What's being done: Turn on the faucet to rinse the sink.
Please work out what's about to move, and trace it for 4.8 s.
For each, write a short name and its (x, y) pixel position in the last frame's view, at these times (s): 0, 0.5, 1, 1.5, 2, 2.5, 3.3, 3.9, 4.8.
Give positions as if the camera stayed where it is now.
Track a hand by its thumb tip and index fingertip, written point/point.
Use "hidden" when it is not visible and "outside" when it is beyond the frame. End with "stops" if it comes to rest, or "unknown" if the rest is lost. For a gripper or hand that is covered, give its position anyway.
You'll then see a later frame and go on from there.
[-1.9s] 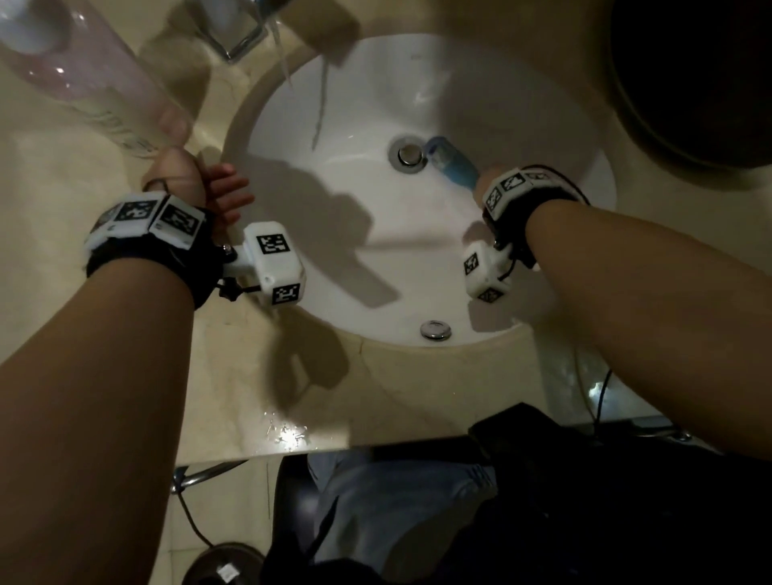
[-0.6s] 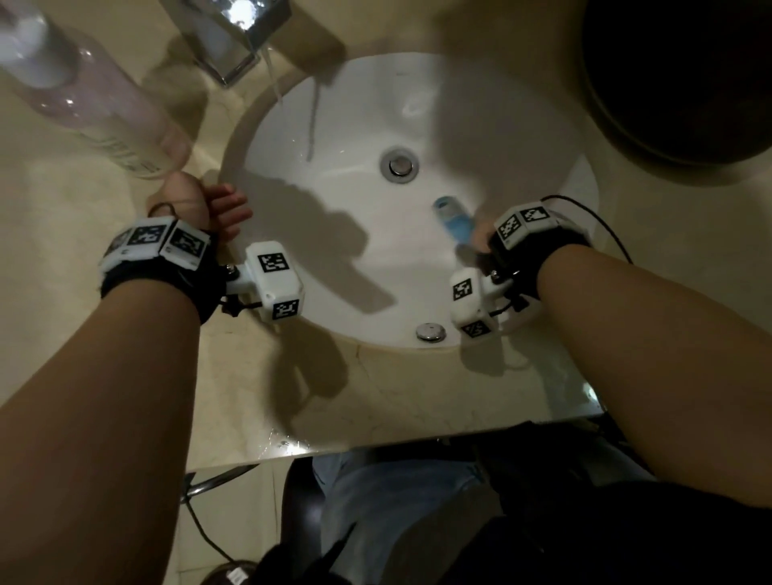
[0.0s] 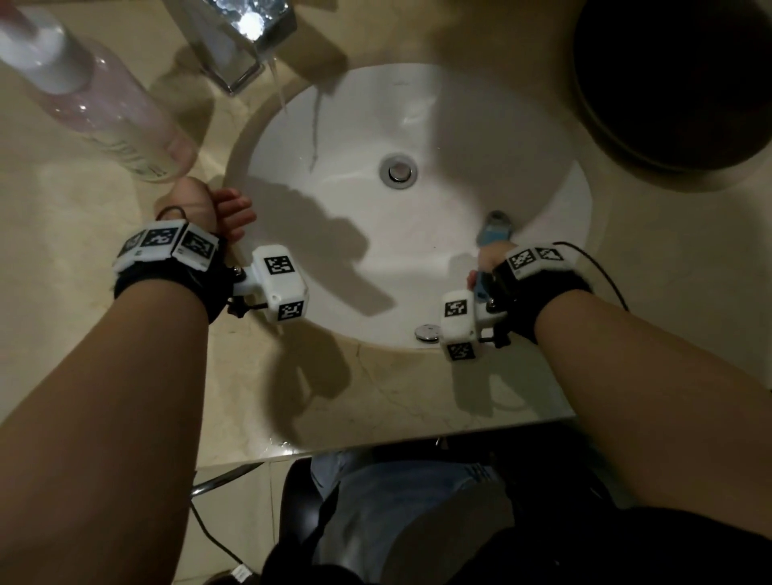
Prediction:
blue scrub brush: (449, 225) (440, 218) (450, 188) (339, 132) (373, 116) (449, 143) (441, 237) (450, 241) (482, 234)
left hand: (195, 190)/(227, 192) (198, 193)/(229, 194) (194, 185)/(231, 190) (202, 192)/(235, 192) (339, 174)/(362, 196) (419, 172)/(427, 191) (415, 236)/(401, 256) (416, 238)/(411, 249) (441, 226)/(436, 238)

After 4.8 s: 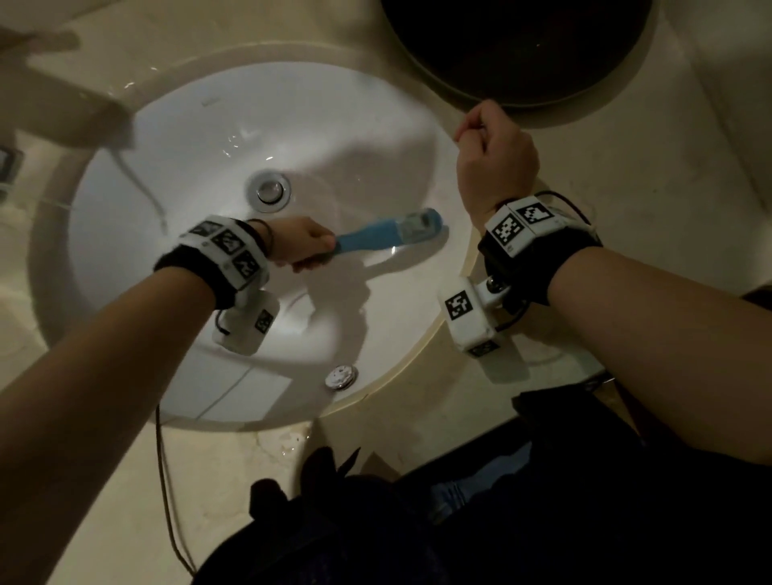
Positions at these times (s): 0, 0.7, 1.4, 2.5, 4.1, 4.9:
blue scrub brush: (372, 238) (338, 276) (343, 237) (262, 213) (189, 234) (101, 238)
left hand: (327, 244)/(321, 263) (298, 279)/(289, 294) (307, 254)/(306, 275) (238, 260)/(233, 265) (172, 267)/(171, 281) (36, 261)/(41, 266)

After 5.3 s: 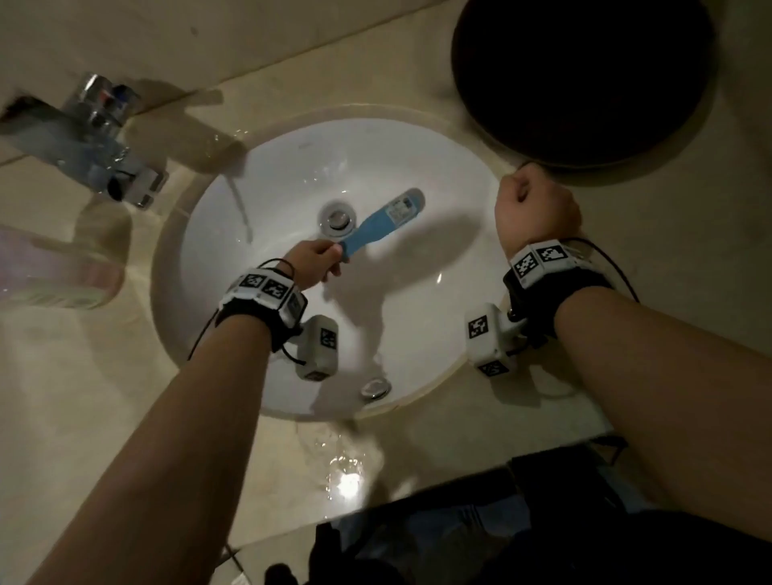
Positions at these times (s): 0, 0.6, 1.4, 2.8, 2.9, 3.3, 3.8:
blue scrub brush: (373, 229) (338, 224) (325, 134) (301, 143) (278, 182) (314, 131) (261, 239)
left hand: (339, 248)/(348, 262) (330, 248)/(331, 269) (287, 140)/(278, 140) (270, 153)/(255, 154) (257, 177)/(243, 183) (278, 123)/(261, 129) (235, 245)/(223, 264)

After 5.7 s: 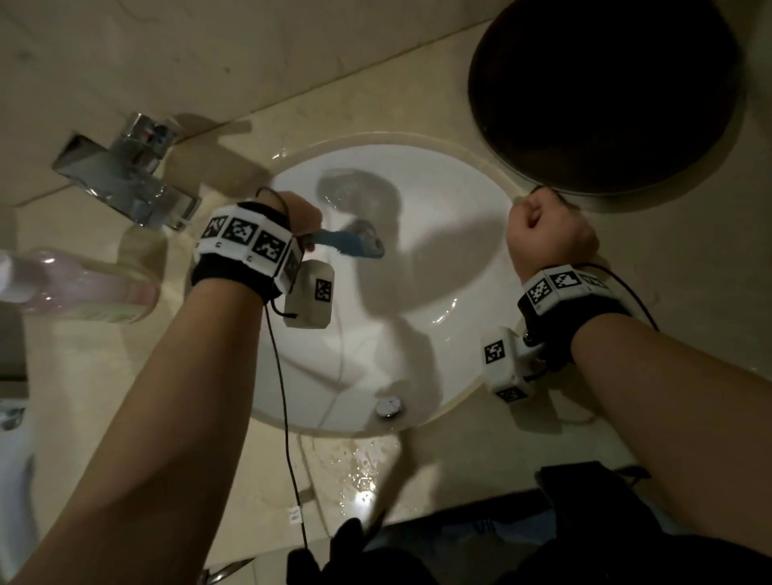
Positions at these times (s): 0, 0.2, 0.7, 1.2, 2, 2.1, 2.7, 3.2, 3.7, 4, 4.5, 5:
blue scrub brush: (339, 240) (352, 165) (281, 212) (426, 238) (455, 281) (428, 250) (459, 287) (464, 272) (444, 255) (457, 280) (372, 231) (237, 247)
left hand: (313, 222)/(313, 230) (327, 159)/(328, 186) (257, 202)/(242, 197) (405, 197)/(406, 203) (421, 272)/(415, 286) (400, 251)/(392, 260) (415, 283)/(416, 294) (429, 266)/(430, 268) (413, 249)/(413, 251) (420, 266)/(420, 270) (349, 254)/(340, 261) (227, 283)/(214, 269)
right hand: (532, 201)/(528, 215) (531, 200)/(529, 214) (530, 201)/(527, 210) (582, 193)/(555, 207) (575, 199)/(564, 223) (575, 197)/(565, 223) (573, 199)/(555, 213) (572, 199)/(556, 217) (572, 198)/(563, 223) (572, 196)/(563, 223) (570, 196)/(556, 214) (558, 204)/(563, 204)

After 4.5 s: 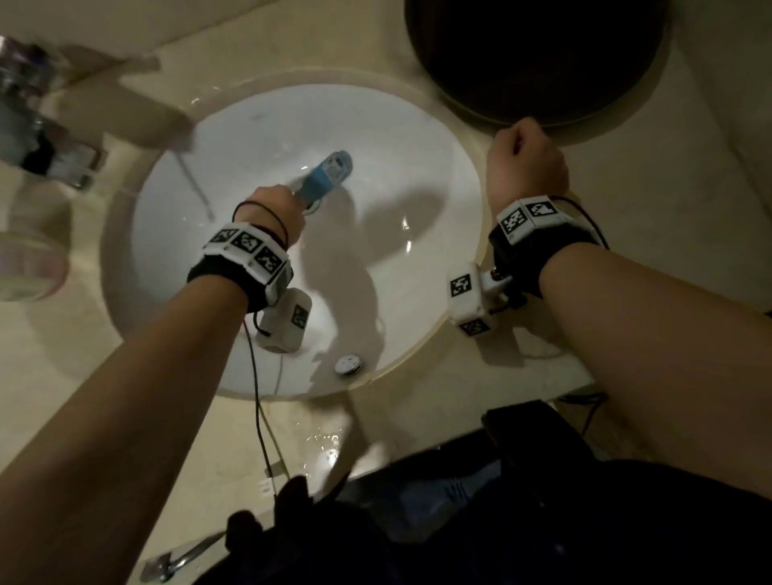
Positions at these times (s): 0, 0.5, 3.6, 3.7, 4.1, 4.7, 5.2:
blue scrub brush: (316, 185) (159, 204) hidden (408, 120) (371, 105) (398, 189) (223, 211)
left hand: (293, 210)/(285, 219) (151, 245)/(135, 231) unknown
right hand: (514, 130)/(502, 150) (504, 136)/(509, 140) (516, 149)/(506, 157) (516, 151)/(506, 158) (519, 149)/(511, 156) stops

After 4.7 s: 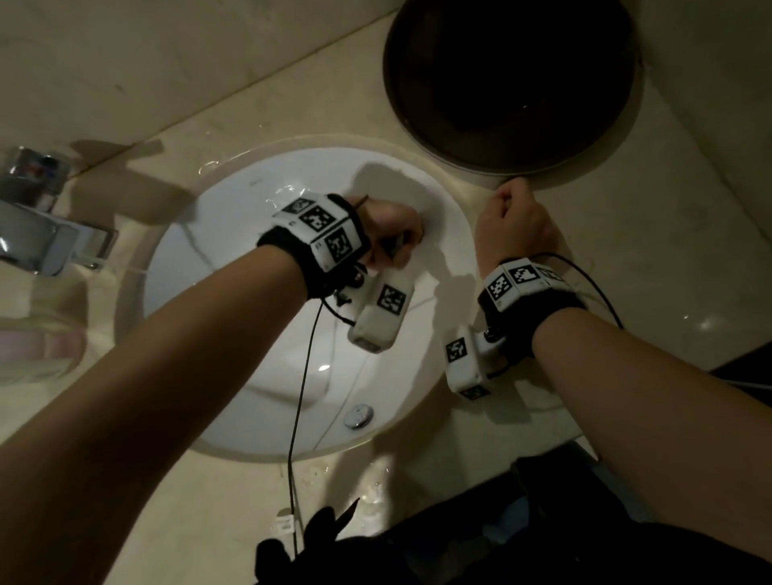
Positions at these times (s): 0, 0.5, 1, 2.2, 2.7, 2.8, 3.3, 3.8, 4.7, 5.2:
blue scrub brush: (391, 245) (226, 279) (165, 311) (340, 271) (391, 331) (364, 325) (367, 292) (308, 247) (321, 214) (273, 268)
left hand: (405, 255)/(402, 259) (243, 277)/(263, 293) (176, 301)/(188, 308) (332, 308)/(324, 304) (353, 354)/(357, 357) (331, 344)/(335, 351) (335, 324)/(338, 325) (304, 286)/(295, 272) (306, 239)/(294, 229) (262, 292)/(259, 310)

